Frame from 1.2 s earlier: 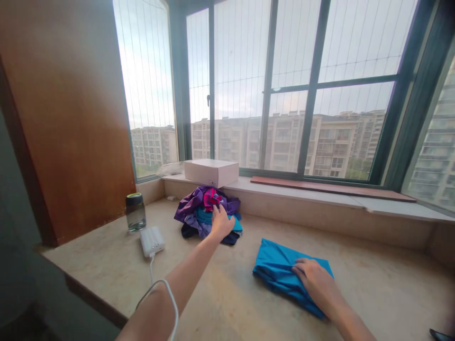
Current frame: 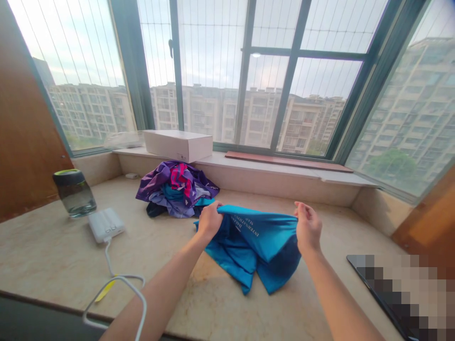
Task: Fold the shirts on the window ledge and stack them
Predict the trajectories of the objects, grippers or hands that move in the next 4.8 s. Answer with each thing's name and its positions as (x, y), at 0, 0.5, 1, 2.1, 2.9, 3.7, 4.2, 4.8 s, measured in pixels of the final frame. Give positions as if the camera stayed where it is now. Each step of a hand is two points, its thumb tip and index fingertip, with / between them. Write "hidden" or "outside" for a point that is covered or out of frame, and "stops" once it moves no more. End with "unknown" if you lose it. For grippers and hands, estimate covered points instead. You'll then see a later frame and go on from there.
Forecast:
blue T-shirt: (255, 244) (264, 245) (264, 235) (192, 192) (176, 195) stops
left hand: (221, 212)/(224, 208) (254, 246)/(263, 233) (252, 240)/(255, 232) (199, 202)/(197, 193) (109, 233)/(112, 227) (235, 221)/(236, 227) (237, 233)/(238, 239) (238, 235)/(238, 242)
right hand: (297, 204)/(292, 205) (286, 205)/(278, 208) (288, 206)/(280, 204) (262, 220)/(258, 217) (258, 226)/(256, 223) (261, 224)/(256, 223) (257, 228)/(251, 228) (257, 228)/(251, 228)

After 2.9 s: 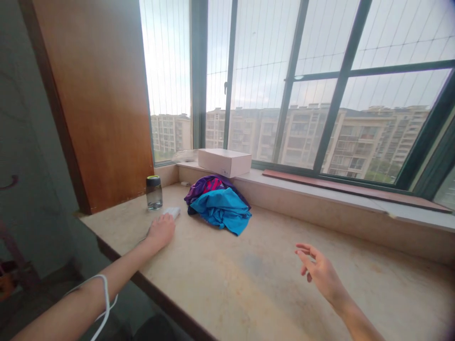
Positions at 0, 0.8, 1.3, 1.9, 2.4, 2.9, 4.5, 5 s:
blue T-shirt: (223, 208) (223, 208) (223, 208) (223, 208) (223, 208) (223, 208) (305, 280) (289, 247)
left hand: (172, 225)/(173, 220) (272, 239)/(272, 246) (274, 252)/(275, 259) (274, 255)/(274, 262) (274, 254)/(274, 262) (244, 216)/(245, 204) (269, 257)/(275, 253) (256, 215)/(254, 219)

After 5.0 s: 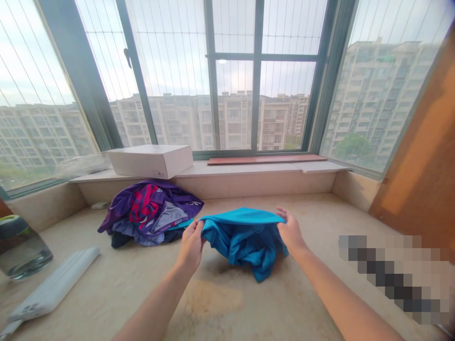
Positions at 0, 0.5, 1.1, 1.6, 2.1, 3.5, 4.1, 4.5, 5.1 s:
blue T-shirt: (245, 239) (247, 244) (258, 243) (245, 248) (244, 250) (227, 264) (235, 278) (235, 254) (245, 310)
left hand: (207, 218)/(207, 221) (225, 247)/(230, 236) (222, 239)/(226, 239) (212, 230)/(218, 221) (222, 244)/(226, 247) (205, 184)/(202, 176) outside/(200, 337) (183, 293)/(189, 290) (201, 290)/(212, 282)
right hand: (276, 221)/(274, 210) (251, 250)/(246, 239) (286, 206)/(281, 209) (275, 215)/(274, 204) (264, 233)/(259, 230) (260, 182)/(257, 173) outside (318, 293)/(302, 285) (317, 297)/(307, 299)

